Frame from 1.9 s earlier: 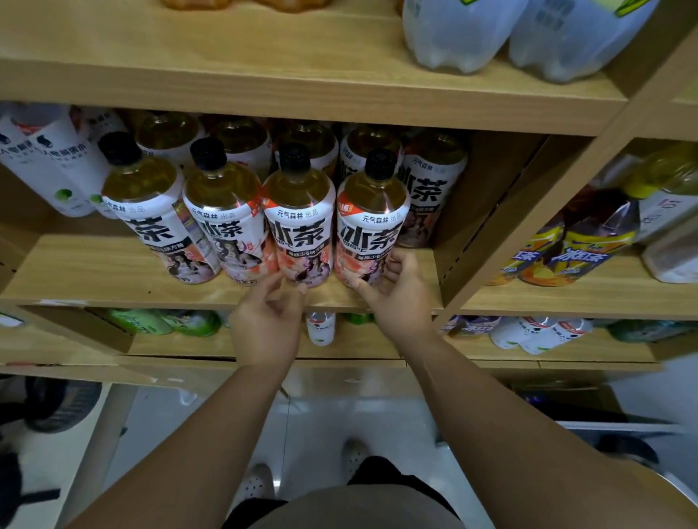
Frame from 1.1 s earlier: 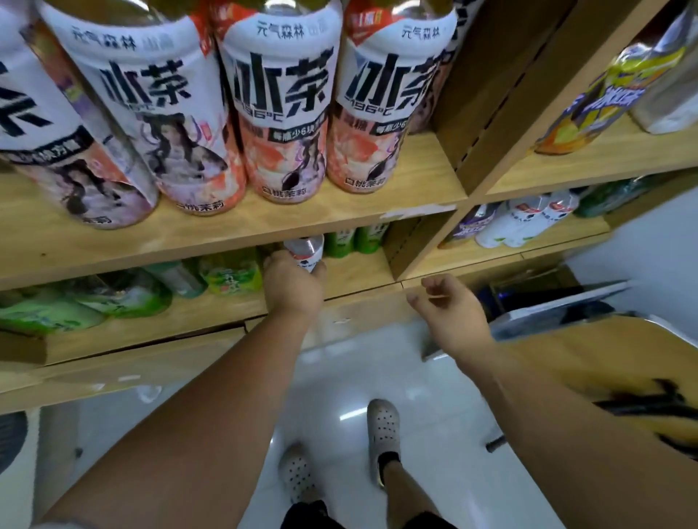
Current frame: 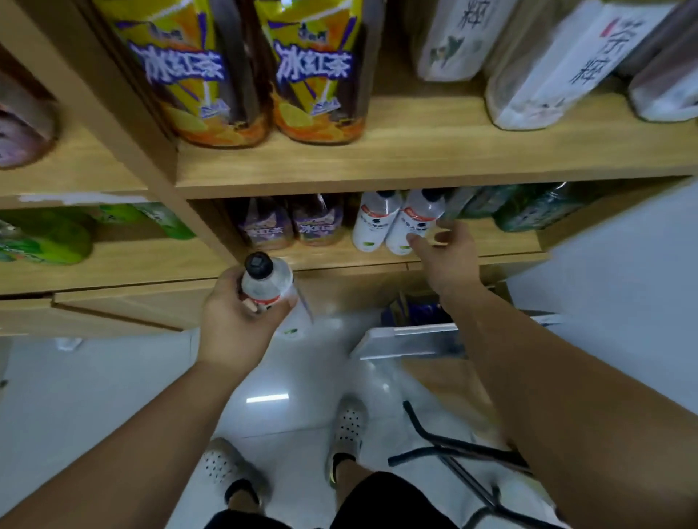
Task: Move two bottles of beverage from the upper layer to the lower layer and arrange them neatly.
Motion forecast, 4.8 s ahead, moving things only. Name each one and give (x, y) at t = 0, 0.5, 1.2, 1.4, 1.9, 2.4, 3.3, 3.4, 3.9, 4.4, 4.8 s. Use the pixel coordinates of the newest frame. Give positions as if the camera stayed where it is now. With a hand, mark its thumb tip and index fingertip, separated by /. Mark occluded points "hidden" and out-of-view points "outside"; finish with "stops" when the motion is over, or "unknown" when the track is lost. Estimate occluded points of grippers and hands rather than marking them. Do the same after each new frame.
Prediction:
white electrolyte water bottle with black cap: (275, 292) (303, 279) (179, 350) outside hidden hidden outside outside outside outside outside
white electrolyte water bottle with black cap: (416, 221) (418, 220) (359, 292) (232, 328) outside hidden outside outside outside outside outside
left hand: (287, 298)/(258, 274) (309, 287)/(278, 258) (201, 347)/(160, 312) (55, 405)/(11, 359) outside unknown
right hand: (409, 234)/(434, 225) (398, 227)/(420, 213) (344, 304)/(371, 252) (217, 344)/(247, 280) outside outside outside outside outside outside outside

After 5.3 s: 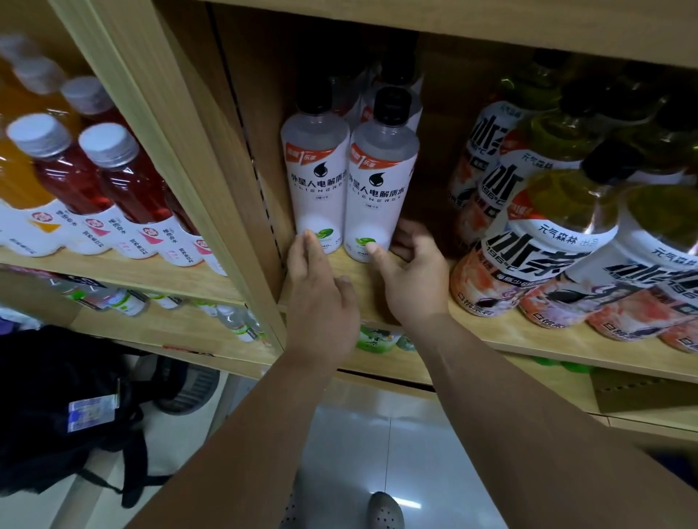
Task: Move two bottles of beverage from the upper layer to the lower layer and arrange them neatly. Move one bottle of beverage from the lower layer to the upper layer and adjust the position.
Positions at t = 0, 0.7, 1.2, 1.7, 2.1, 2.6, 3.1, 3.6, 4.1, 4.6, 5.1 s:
white electrolyte water bottle with black cap: outside outside outside outside outside outside outside outside outside outside (416, 358)
left hand: (336, 274)/(302, 231) (379, 378)/(369, 323) outside outside outside outside outside outside outside outside (452, 353)/(462, 305)
right hand: (367, 242)/(390, 221) (468, 392)/(477, 363) outside outside outside outside outside outside outside outside (453, 406)/(462, 313)

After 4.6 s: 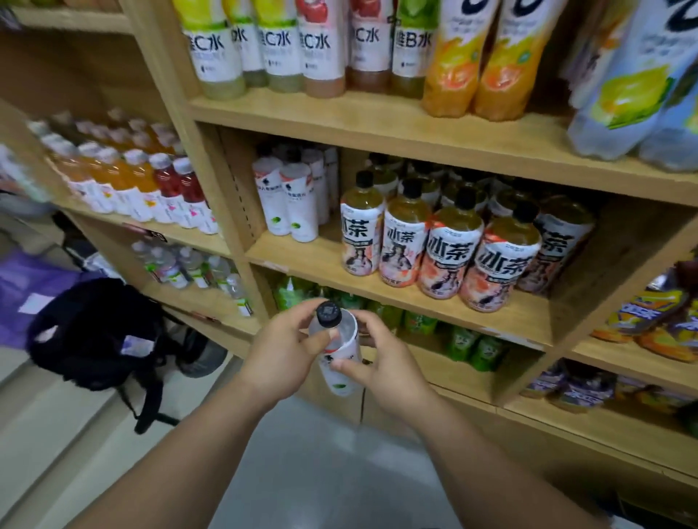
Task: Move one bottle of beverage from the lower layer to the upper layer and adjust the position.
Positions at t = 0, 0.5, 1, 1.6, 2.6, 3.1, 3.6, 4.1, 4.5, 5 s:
white electrolyte water bottle with black cap: (338, 349) (274, 252) (269, 222) (267, 212) (267, 208) (263, 217) (263, 217) hidden hidden hidden
left hand: (334, 331)/(341, 310) (262, 227)/(267, 210) (258, 189)/(266, 176) (243, 222)/(240, 187) (239, 237)/(239, 198) (245, 243)/(251, 215) (379, 333)/(394, 296) (653, 414)/(651, 351) outside outside
right hand: (329, 360)/(342, 311) (273, 260)/(277, 220) (265, 233)/(272, 202) (258, 227)/(275, 204) (254, 225)/(268, 206) (277, 245)/(297, 227) (427, 361)/(462, 344) (697, 446)/outside outside outside

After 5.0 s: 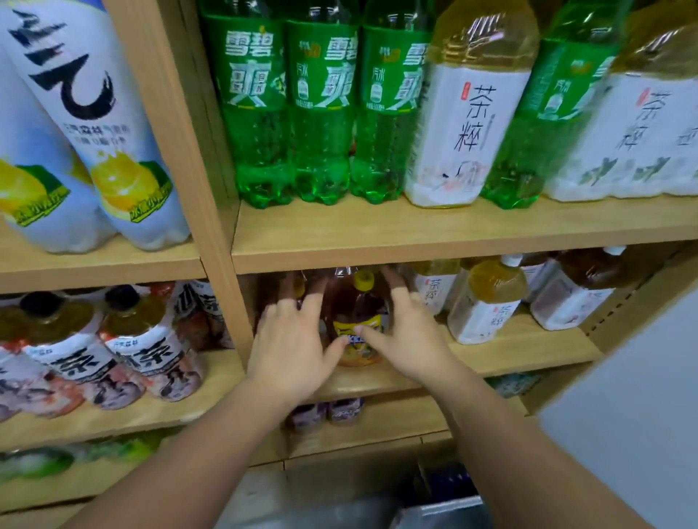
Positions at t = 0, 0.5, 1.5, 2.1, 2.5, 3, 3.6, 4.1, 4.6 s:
iced black tea bottle with yellow cap: (288, 292) (308, 325) (343, 387) (339, 519) (373, 515) (406, 435) (400, 429) (396, 426) (392, 411)
iced black tea bottle with yellow cap: (359, 319) (359, 321) (409, 355) (458, 490) (462, 477) (447, 421) (436, 414) stops
left hand: (348, 332)/(317, 282) (325, 327)/(276, 270) (350, 398)/(317, 347) outside/(328, 455) (376, 528)/(364, 463) (406, 440)/(392, 396) (404, 421)/(385, 383) (389, 427)/(393, 396) (385, 409)/(384, 382)
right hand: (357, 324)/(381, 265) (352, 333)/(368, 284) (404, 375)/(415, 319) (455, 520)/(468, 447) (462, 501)/(466, 440) (447, 434)/(448, 393) (435, 422)/(441, 379) (436, 418)/(444, 377) (439, 416)/(446, 375)

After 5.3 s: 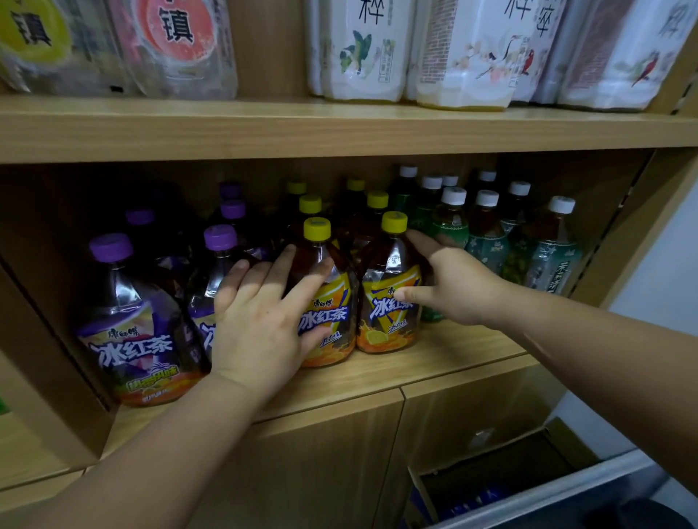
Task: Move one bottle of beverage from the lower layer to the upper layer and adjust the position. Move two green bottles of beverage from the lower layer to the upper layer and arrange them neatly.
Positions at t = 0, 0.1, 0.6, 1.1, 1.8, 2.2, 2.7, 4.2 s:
iced black tea bottle with yellow cap: (321, 294) (321, 294) (327, 253) (327, 253) (327, 253) hidden hidden hidden
iced black tea bottle with yellow cap: (389, 286) (390, 285) (392, 280) (481, 103) (481, 103) hidden hidden hidden
left hand: (326, 330)/(316, 260) (326, 331)/(317, 260) (327, 346)/(322, 277) (318, 12)/(332, 35) unknown
right hand: (396, 290)/(400, 224) (396, 289)/(400, 224) (392, 294)/(412, 235) outside unknown

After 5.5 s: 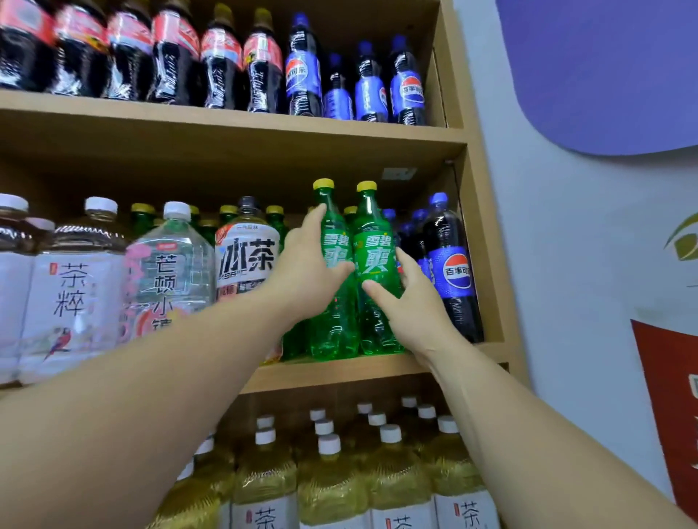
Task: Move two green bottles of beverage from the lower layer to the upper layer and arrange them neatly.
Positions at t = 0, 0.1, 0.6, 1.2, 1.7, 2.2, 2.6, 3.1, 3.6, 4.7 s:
clear water bottle with pink peach label: (169, 278) (169, 278) (169, 278) (169, 278) (169, 278) (172, 290) (168, 282) (164, 277) (160, 275) outside
peach iced tea bottle with black cap: (249, 267) (249, 267) (249, 267) (249, 267) (249, 267) (250, 283) (248, 280) (249, 279) (253, 276) outside
left hand: (352, 256)/(322, 196) (353, 276)/(315, 211) (345, 316)/(305, 246) (294, 310)/(278, 250) (184, 294)/(145, 212) (208, 273)/(163, 241) (198, 260)/(168, 216) (188, 265)/(148, 192) (188, 273)/(150, 181) outside
right hand: (362, 283)/(388, 246) (363, 284)/(392, 248) (363, 312)/(388, 260) (363, 297)/(396, 254) (221, 285)/(271, 235) (224, 301)/(274, 265) (222, 303)/(255, 287) (215, 303)/(265, 276) (229, 303)/(275, 273) outside

